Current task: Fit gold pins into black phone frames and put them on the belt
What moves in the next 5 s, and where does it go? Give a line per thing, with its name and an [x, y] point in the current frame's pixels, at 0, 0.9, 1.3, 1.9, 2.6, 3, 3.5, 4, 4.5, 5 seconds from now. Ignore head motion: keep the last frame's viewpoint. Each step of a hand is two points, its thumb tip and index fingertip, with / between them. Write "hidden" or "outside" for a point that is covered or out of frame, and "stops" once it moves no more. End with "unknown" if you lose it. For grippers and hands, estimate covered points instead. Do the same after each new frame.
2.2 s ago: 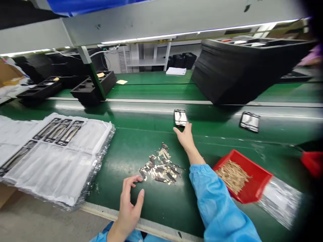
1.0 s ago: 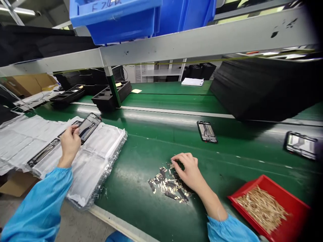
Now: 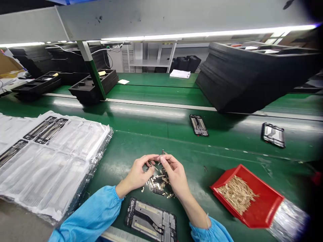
left hand: [157, 166]/[159, 157] [158, 164]/[158, 168] [153, 160]/[152, 166] [149, 159]/[153, 162] [147, 155]/[151, 156] [173, 206]/[171, 214] [164, 209]/[153, 208] [172, 213]/[173, 209] [171, 195]/[169, 181] [161, 180]/[164, 175]
right hand: [161, 159]/[159, 162] [160, 161]/[159, 165] [159, 161]/[156, 163] [153, 164]/[152, 167] [182, 175]/[180, 176] [241, 217]/[239, 209] [176, 212]/[170, 206] [241, 206]/[240, 199] [178, 209]/[174, 210] [166, 212]/[167, 220]

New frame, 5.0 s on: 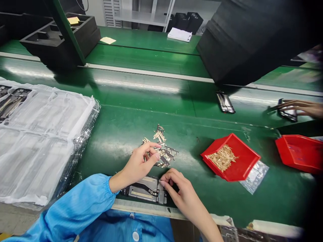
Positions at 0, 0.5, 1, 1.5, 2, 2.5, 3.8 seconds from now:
black phone frame: [145, 190] [145, 190] [150, 190] [151, 198] [159, 205] [160, 209] [163, 197]
left hand: [159, 154]/[161, 149] [160, 156]/[163, 152] [153, 180]/[153, 170] [140, 214]/[144, 189] [147, 223]/[150, 192] [153, 234]/[153, 191] [145, 187]/[150, 194]
right hand: [162, 180]/[163, 186] [163, 180]/[162, 185] [164, 185]/[162, 175] [164, 194]/[159, 187] [173, 196]/[167, 196] [174, 192]/[168, 196] [167, 192]/[167, 191]

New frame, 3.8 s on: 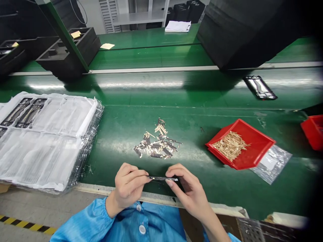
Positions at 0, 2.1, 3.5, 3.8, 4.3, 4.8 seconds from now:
black phone frame: [157, 178] [194, 79] stops
black phone frame: hidden outside [145, 177] stops
left hand: [145, 174]/[150, 180] outside [145, 132]/[155, 125] [145, 132]/[154, 125] [146, 134]/[156, 125] [145, 124]/[144, 119]
right hand: [168, 179]/[167, 178] [159, 123]/[159, 124] [148, 133]/[147, 138] [147, 134]/[147, 137] [148, 132]/[148, 137] [189, 138]/[187, 139]

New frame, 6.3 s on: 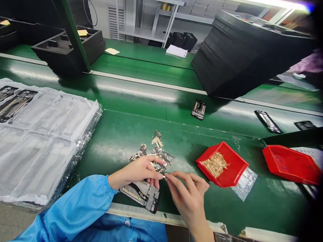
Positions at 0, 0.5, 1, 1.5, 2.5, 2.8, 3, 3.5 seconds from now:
black phone frame: [141, 194] [141, 194] [141, 194] [142, 193] [147, 204] stops
left hand: [168, 180]/[166, 167] [155, 151]/[156, 148] [156, 153]/[157, 154] [129, 204]/[138, 176] [138, 223]/[147, 189] [141, 225]/[147, 188] [141, 227]/[147, 188] [151, 197]/[151, 188]
right hand: [172, 177]/[166, 175] [153, 186]/[153, 191] [153, 187]/[152, 191] [155, 190]/[155, 180] [162, 194]/[158, 194] [166, 190]/[159, 195] [163, 193]/[161, 185] [167, 197]/[162, 198]

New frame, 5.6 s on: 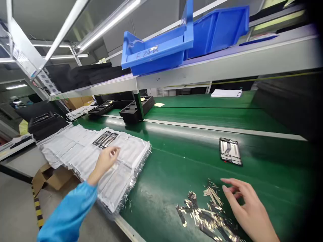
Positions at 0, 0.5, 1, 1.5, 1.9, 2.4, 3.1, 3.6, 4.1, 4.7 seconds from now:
black phone frame: [108, 140] [109, 139] [119, 152] [143, 182] outside outside stops
left hand: [119, 152]/[119, 152] [113, 139]/[111, 136] unknown
right hand: [224, 188]/[223, 182] [226, 188]/[221, 185] [211, 195]/[209, 196] [212, 209]/[216, 216] [210, 206]/[210, 212] [206, 197]/[203, 203] [205, 197]/[201, 202] [235, 212]/[228, 210] outside outside

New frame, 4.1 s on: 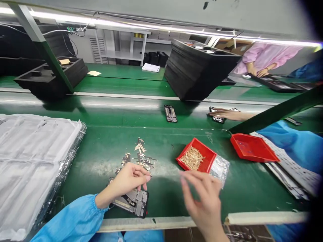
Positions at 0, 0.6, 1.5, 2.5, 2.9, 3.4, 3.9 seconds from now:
black phone frame: [130, 200] [130, 200] [127, 197] [130, 201] [133, 204] [135, 207] [134, 196]
left hand: [153, 179]/[150, 181] [153, 192]/[151, 194] [123, 208]/[127, 187] [125, 211]/[122, 202] [131, 218]/[127, 196] [133, 222]/[125, 203] [129, 191]/[122, 198]
right hand: [185, 178]/[181, 172] [187, 172]/[183, 169] [140, 188]/[140, 195] [141, 195]/[139, 195] [143, 192]/[142, 194] [148, 191]/[147, 190] [151, 194]/[145, 195]

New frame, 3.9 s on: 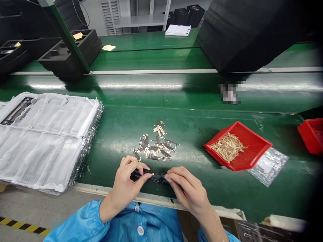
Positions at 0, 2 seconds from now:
left hand: [148, 172]/[141, 177] [65, 136]/[70, 137]
right hand: [172, 178]/[166, 179] [167, 114]/[169, 110]

